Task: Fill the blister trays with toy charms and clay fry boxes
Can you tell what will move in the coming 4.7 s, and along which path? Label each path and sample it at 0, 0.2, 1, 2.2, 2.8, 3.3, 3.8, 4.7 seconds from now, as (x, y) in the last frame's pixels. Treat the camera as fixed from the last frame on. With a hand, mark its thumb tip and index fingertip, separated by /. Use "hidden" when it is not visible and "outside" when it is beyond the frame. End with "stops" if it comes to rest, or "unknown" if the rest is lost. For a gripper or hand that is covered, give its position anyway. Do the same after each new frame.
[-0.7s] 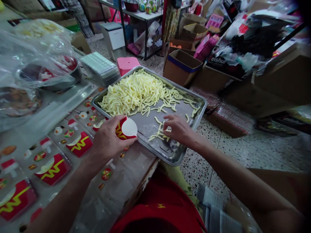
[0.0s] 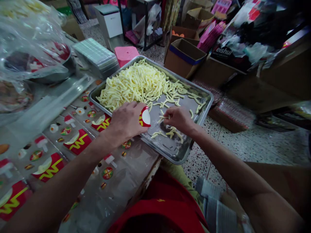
red fry box with yellow W: (144, 118) (156, 115) (126, 84) (145, 106) (127, 108) (142, 103) (145, 109) (112, 128)
left hand: (146, 126)/(146, 108) (158, 124)/(155, 112) (138, 93)/(126, 76) (149, 113)/(141, 97) (133, 113)/(131, 95) (151, 112)/(142, 91) (154, 116)/(145, 97) (127, 132)/(100, 107)
right hand: (166, 119)/(164, 119) (164, 116)/(160, 118) (153, 98)/(146, 95) (146, 105)/(145, 103) (129, 112)/(126, 112) (171, 99)/(170, 97) (166, 105)/(166, 104) (122, 129)/(124, 129)

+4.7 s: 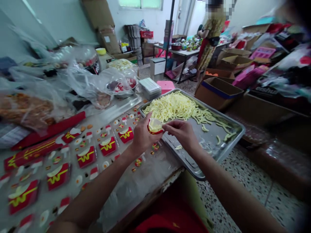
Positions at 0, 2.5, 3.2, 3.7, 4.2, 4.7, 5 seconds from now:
red fry box with yellow W: hidden (165, 135) (180, 123) (192, 129) (195, 129) (188, 127) (184, 126)
left hand: (163, 132)/(153, 113) (169, 143)/(166, 122) (179, 128)/(179, 116) (187, 136)/(189, 124) unknown
right hand: (164, 127)/(163, 129) (168, 138)/(169, 137) (203, 120)/(201, 122) (201, 129)/(198, 129) (196, 129)/(191, 128) (204, 116)/(203, 118) (203, 120)/(203, 118)

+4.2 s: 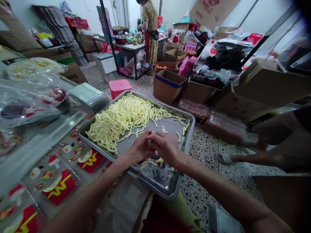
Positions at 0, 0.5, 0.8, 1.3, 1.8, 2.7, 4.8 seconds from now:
red fry box with yellow W: (151, 142) (146, 139) (142, 138) (136, 141) (140, 148) (117, 151) hidden
right hand: (152, 142)/(147, 143) (160, 118)/(160, 120) (161, 122)/(160, 120) (153, 132)/(152, 132) (143, 152)/(139, 154) (148, 134)/(142, 130) unknown

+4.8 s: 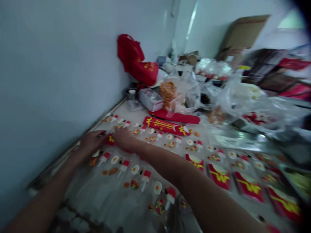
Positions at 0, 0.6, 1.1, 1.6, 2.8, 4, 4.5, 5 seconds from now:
red fry box with yellow W: hidden hidden (258, 157) outside outside outside outside outside
left hand: (109, 134)/(107, 132) (137, 122)/(132, 120) (257, 165)/(251, 140) outside outside outside outside outside
right hand: (115, 136)/(114, 137) (186, 128)/(189, 127) (270, 170)/(259, 169) unknown

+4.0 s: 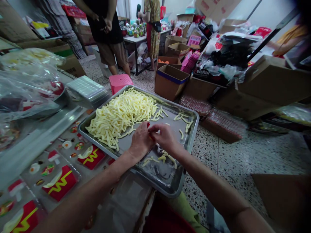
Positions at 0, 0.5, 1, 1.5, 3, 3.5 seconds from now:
red fry box with yellow W: (150, 131) (144, 129) (147, 134) (149, 133) (151, 135) (119, 153)
left hand: (153, 135)/(150, 126) (150, 138)/(144, 120) (150, 142)/(144, 126) (153, 134)/(153, 125) (155, 139)/(147, 123) (127, 149)/(114, 133)

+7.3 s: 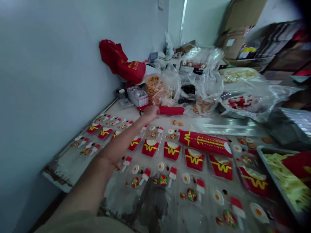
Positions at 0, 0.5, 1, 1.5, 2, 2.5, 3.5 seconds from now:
red fry box with yellow W: hidden hidden (287, 186) outside outside outside outside
left hand: (164, 118)/(163, 117) (156, 102)/(153, 101) (232, 134)/(237, 109) outside outside outside outside

